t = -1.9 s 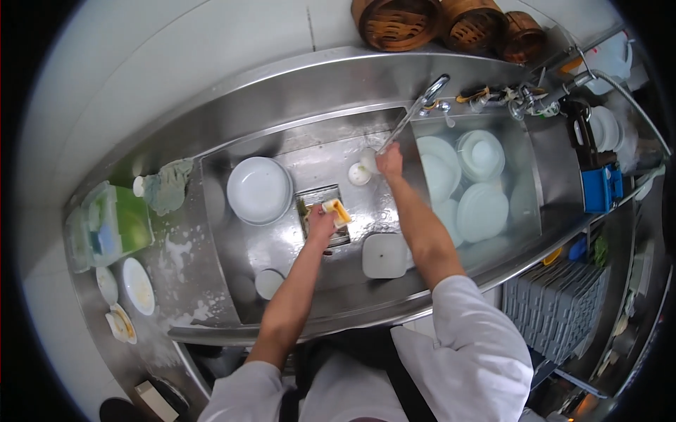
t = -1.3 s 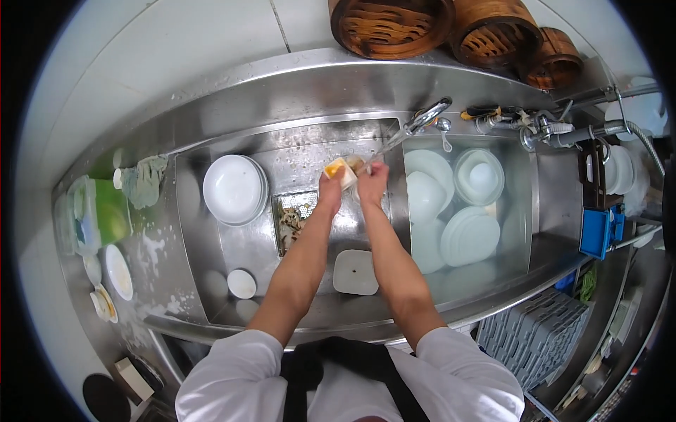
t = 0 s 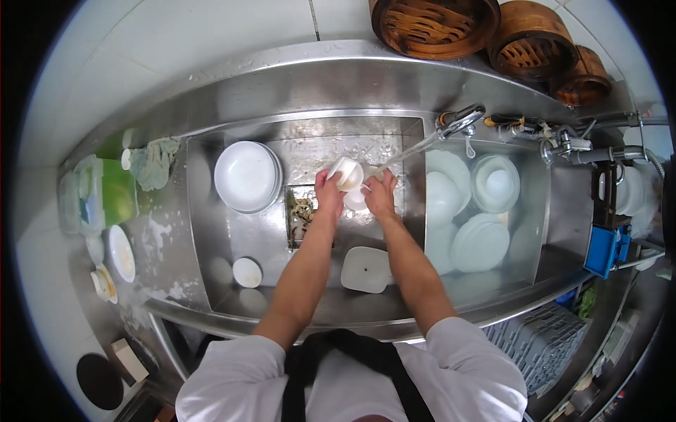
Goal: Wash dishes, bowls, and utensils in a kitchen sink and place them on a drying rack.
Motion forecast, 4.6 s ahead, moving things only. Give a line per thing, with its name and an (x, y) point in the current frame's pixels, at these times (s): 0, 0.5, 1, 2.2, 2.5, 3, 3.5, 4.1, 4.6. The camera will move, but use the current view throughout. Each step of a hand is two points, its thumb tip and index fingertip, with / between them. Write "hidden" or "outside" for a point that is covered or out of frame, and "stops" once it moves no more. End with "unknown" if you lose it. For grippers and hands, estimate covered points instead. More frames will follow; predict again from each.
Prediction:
small white rectangular sauce dish: (342, 173) (343, 172) (369, 174) (228, 146) (82, 190) hidden hidden hidden hidden
small round white sauce dish: (356, 176) (358, 178) hidden hidden (90, 199) hidden hidden hidden hidden
small round white sauce dish: (356, 198) (386, 191) (390, 187) (422, 202) (164, 185) hidden hidden hidden hidden
round white plate with crumbs: (121, 253) (121, 253) (121, 253) (121, 253) (121, 253) (121, 253) (139, 240) (322, 209) (401, 158)
round white shallow bowl: (95, 248) (95, 248) (95, 248) (95, 248) (95, 248) (95, 248) (108, 228) (128, 253) (272, 224)
left hand: (343, 174)/(334, 171) (354, 189)/(350, 176) (362, 176)/(365, 161) (223, 155)/(224, 142) (84, 195)/(78, 190) (122, 262)/(121, 263) (113, 256)/(113, 252) (127, 278)/(130, 271) (244, 225)/(245, 208)
right hand: (365, 189)/(369, 183) (394, 191)/(401, 189) (392, 184)/(404, 169) (435, 197)/(434, 188) (170, 187)/(166, 179) (116, 168)/(117, 160) (140, 243)/(147, 237) (328, 236)/(342, 232) (396, 147)/(389, 145)

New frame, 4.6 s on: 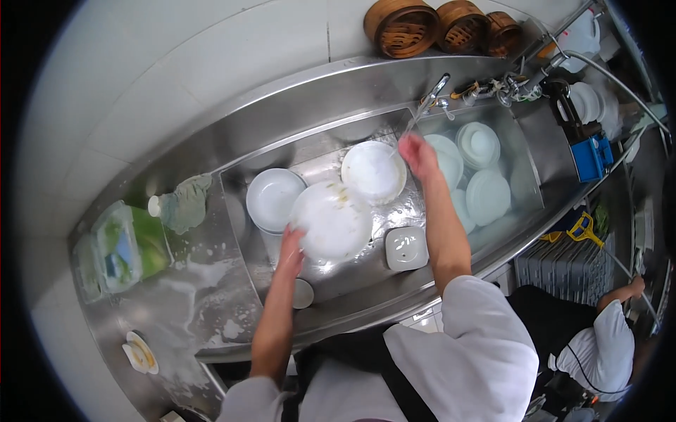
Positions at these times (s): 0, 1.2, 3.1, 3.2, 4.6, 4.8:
round white shallow bowl: (331, 222) (400, 169) (285, 192) stops
square white bowl: (134, 357) (134, 357) (146, 340) (144, 338) (392, 158) (403, 160)
left hand: (303, 230)/(298, 219) (375, 162)/(374, 164) (153, 343)/(155, 339) (155, 345)/(154, 343) (380, 167)/(379, 156) (388, 164)/(378, 156)
right hand: (413, 137)/(408, 136) (409, 166)/(407, 156) (305, 227)/(305, 229) (295, 235)/(297, 234) (390, 174)/(389, 172) (393, 165)/(391, 162)

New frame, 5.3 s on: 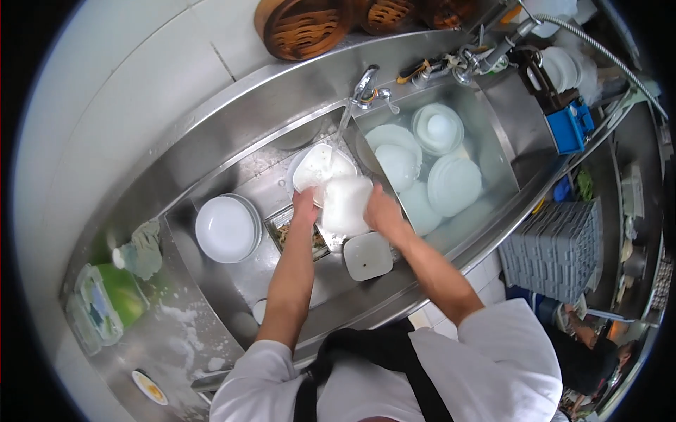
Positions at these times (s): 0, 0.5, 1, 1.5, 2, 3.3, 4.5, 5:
round white plate with crumbs: (306, 174) (306, 174) (306, 174) (306, 174) (306, 174) (306, 174) (306, 174) (342, 162)
square white bowl: (346, 205) (382, 257) (382, 257) hidden hidden hidden hidden hidden
square white bowl: (323, 170) (364, 172) (309, 170) (376, 251) (382, 254) (382, 254) hidden hidden
square white bowl: hidden hidden hidden (339, 171) (347, 166) (357, 170) (372, 256) (380, 250)
left hand: (322, 184)/(318, 173) (331, 178)/(315, 165) (320, 178)/(318, 168) (318, 173)/(316, 163) (319, 179)/(319, 171) (323, 173)/(328, 166) (309, 197)/(310, 196) (165, 367)/(165, 365)
right hand: (379, 204)/(384, 192) (369, 170)/(374, 162) (358, 173)/(366, 162) (375, 223)/(377, 220) (334, 177)/(333, 170) (327, 172)/(331, 166) (385, 232)/(372, 223) (379, 173)/(378, 171)

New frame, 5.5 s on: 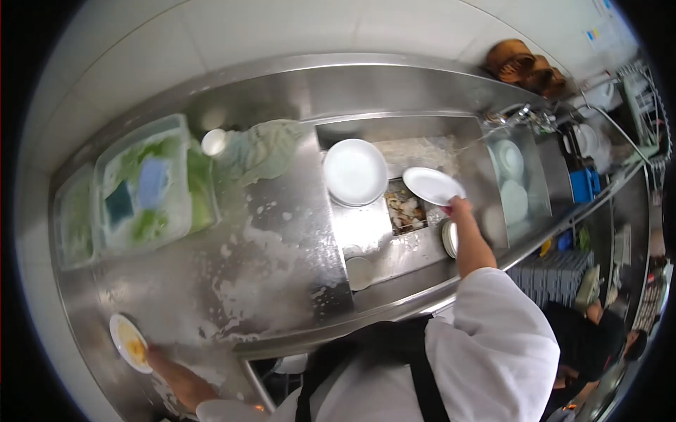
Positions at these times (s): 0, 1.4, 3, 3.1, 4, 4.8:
white plate with orange sauce: (132, 343) (436, 181) (411, 184) (411, 184) (411, 184) hidden
small round white bowl: hidden hidden hidden hidden (535, 152) (563, 227)
small round white bowl: hidden hidden hidden (499, 175) (564, 178) (565, 227)
left hand: (160, 325)/(162, 328) (419, 193)/(414, 185) (483, 180)/(473, 171) (486, 181)/(472, 176) (526, 154)/(542, 150) (562, 231)/(560, 221)
right hand: (466, 206)/(468, 200) (510, 192)/(509, 191) (488, 185)/(487, 183) (499, 180)/(494, 178) (560, 190)/(571, 180) (565, 235)/(565, 232)

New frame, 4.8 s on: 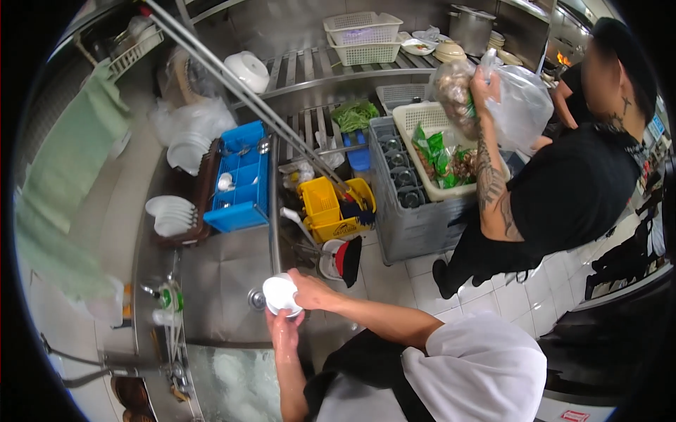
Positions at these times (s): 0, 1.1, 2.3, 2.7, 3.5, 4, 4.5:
small round white bowl: (281, 301) (290, 213) (273, 204) (278, 202) (298, 194) (304, 194) (301, 222)
stacked white baskets with purple cloth: (363, 38) (364, 32) (338, 114) (336, 116) (283, 118) (284, 118) (290, 123)
left hand: (287, 310)/(273, 295) (290, 212)/(284, 208) (272, 202)/(266, 196) (275, 200)/(266, 198) (296, 190)/(286, 192) (303, 192)/(297, 194) (306, 218)/(297, 219)
right hand: (298, 293)/(294, 279) (388, 43)/(394, 48) (380, 159)/(377, 158) (363, 144)/(361, 144) (325, 141)/(327, 146) (302, 127)/(306, 129) (404, 115)/(405, 124)

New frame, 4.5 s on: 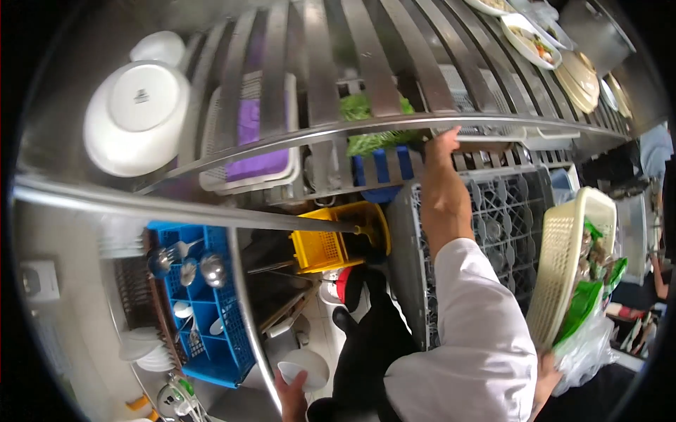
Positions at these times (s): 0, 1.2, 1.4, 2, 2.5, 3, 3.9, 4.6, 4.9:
small round white bowl: (302, 371) (306, 344) (303, 357) (313, 363) (316, 370) (353, 372) (451, 329) (513, 307) (518, 288)
brown tray with white utensil basket: (475, 114) (491, 102) (478, 105) (489, 107) (464, 116) (478, 115) stops
metal tray with empty white basket: (549, 131) (549, 131) (549, 131) (549, 131) (549, 131) (549, 131) (568, 128) (560, 131) (563, 167)
left hand: (308, 369)/(295, 356) (308, 356)/(297, 338) (304, 365)/(292, 351) (314, 368)/(305, 355) (316, 375)/(304, 364) (353, 380)/(343, 360) (460, 331)/(448, 319) (519, 295)/(502, 283) (527, 298)/(508, 277)
right hand: (469, 123)/(466, 133) (474, 162)/(472, 158) (456, 156)/(454, 151) (493, 171)/(492, 168) (480, 160)/(485, 155) (552, 311)/(569, 300) (545, 143)/(553, 137) (582, 166)/(578, 164) (580, 224)/(575, 221)

